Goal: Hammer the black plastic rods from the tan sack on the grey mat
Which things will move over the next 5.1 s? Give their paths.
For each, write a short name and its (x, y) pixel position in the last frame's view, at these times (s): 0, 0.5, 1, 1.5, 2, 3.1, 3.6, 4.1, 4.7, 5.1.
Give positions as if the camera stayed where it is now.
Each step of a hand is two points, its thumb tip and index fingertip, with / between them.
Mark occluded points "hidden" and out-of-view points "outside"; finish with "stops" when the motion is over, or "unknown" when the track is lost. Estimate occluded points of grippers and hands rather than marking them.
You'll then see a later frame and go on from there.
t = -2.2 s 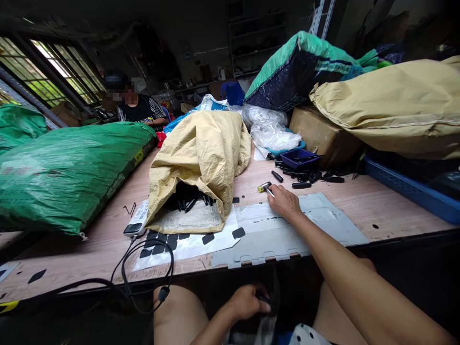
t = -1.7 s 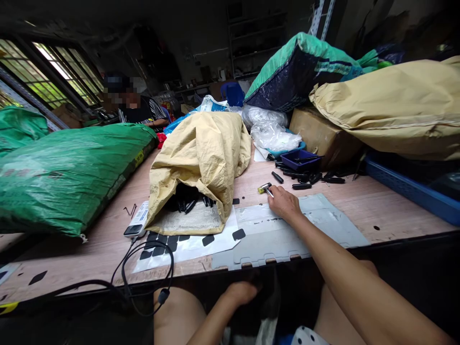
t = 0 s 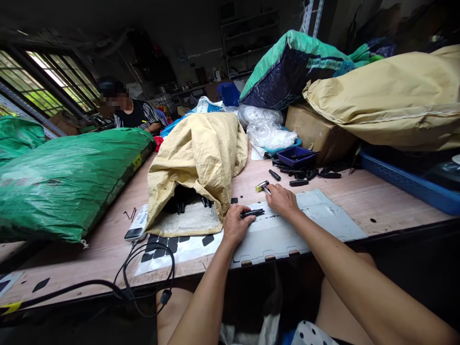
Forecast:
small yellow-faced hammer with black handle: (264, 188) (263, 189) (251, 212) (262, 198) (264, 187) stops
black plastic rod: hidden hidden hidden hidden hidden hidden hidden hidden (198, 210) (251, 214)
left hand: (253, 217)/(251, 212) (253, 218)/(252, 213) (253, 216)/(252, 216) (253, 217)/(252, 212) (253, 219)/(252, 214) (266, 282)/(269, 279) (267, 328)/(268, 323) (200, 196)/(202, 201) (204, 212)/(201, 212) (250, 219)/(251, 214)
right hand: (268, 193)/(267, 189) (268, 196)/(263, 193) (261, 216)/(253, 212) (269, 205)/(262, 199) (272, 192)/(269, 189) stops

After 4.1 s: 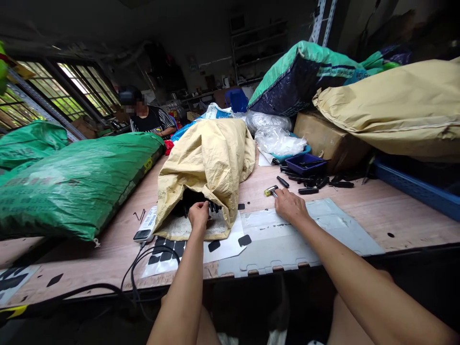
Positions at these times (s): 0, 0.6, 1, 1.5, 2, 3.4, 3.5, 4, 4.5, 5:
small yellow-faced hammer with black handle: (272, 192) (273, 192) (272, 192) (274, 192) (262, 212) (272, 195) stops
black plastic rod: hidden (206, 215) (258, 221) (257, 222) (257, 221) (257, 221) (257, 222) (282, 329) hidden hidden
left hand: (207, 200)/(208, 205) (211, 217)/(208, 217) (257, 226)/(258, 221) (259, 224)/(257, 221) (259, 224)/(258, 219) (260, 224)/(259, 219) (259, 222)/(259, 219) outside/(291, 337) unknown
right hand: (277, 198)/(276, 195) (277, 198)/(276, 195) (277, 198)/(276, 194) (278, 198)/(277, 194) (272, 218)/(264, 213) (278, 200)/(277, 196) stops

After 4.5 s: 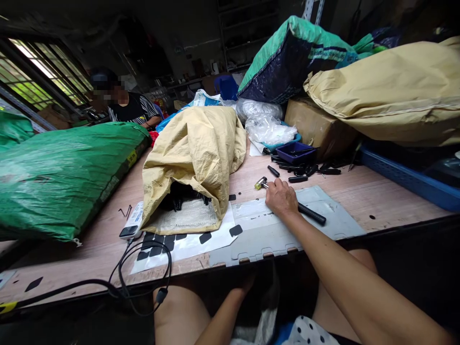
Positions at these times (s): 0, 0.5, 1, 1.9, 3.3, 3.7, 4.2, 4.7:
small yellow-faced hammer with black handle: (264, 184) (264, 185) (264, 185) (263, 185) (257, 204) (256, 204) (260, 207) (266, 188)
black plastic rod: hidden hidden hidden (194, 214) (250, 211) stops
right hand: (269, 189)/(269, 187) (269, 189)/(270, 187) (269, 189)/(269, 187) (269, 190)/(270, 187) (265, 211)/(256, 203) (264, 213)/(256, 204) (270, 212)/(262, 205) (272, 193)/(270, 189)

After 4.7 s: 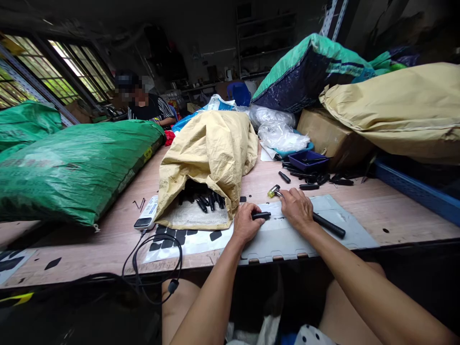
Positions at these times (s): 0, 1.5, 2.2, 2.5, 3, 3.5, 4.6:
black plastic rod: hidden hidden (201, 203) (209, 211) (262, 211) stops
left hand: (261, 220)/(261, 214) (274, 300)/(276, 292) (205, 207)/(201, 212) (214, 211)/(209, 210) (262, 215)/(260, 210) stops

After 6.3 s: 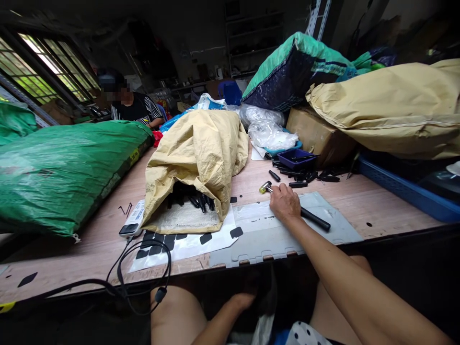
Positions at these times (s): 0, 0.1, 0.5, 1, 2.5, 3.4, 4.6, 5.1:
small yellow-faced hammer with black handle: (268, 189) (268, 188) (268, 189) (268, 188) (258, 204) (267, 189) stops
black plastic rod: hidden hidden hidden (194, 204) (252, 213) (254, 213) hidden hidden
right hand: (273, 193)/(273, 190) (273, 193)/(273, 190) (273, 193)/(273, 191) (273, 192)/(273, 191) (265, 212)/(257, 205) (273, 193)/(269, 188) stops

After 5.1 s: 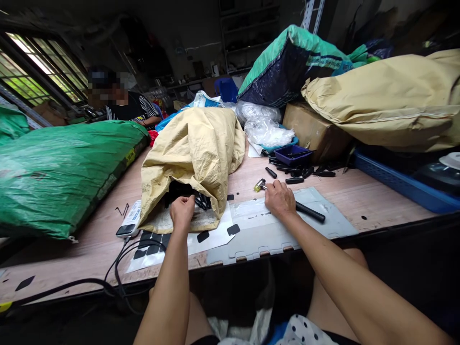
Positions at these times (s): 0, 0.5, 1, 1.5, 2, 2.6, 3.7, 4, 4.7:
small yellow-faced hammer with black handle: (262, 186) (262, 186) (262, 186) (255, 194) (250, 204) (265, 182) stops
black plastic rod: hidden (203, 205) (246, 209) (246, 210) (246, 209) (246, 210) hidden hidden hidden
right hand: (267, 190)/(267, 187) (267, 190)/(267, 187) (267, 190)/(267, 187) (263, 199)/(256, 192) (259, 210)/(250, 204) (270, 187)/(266, 181) (268, 187)/(268, 184) stops

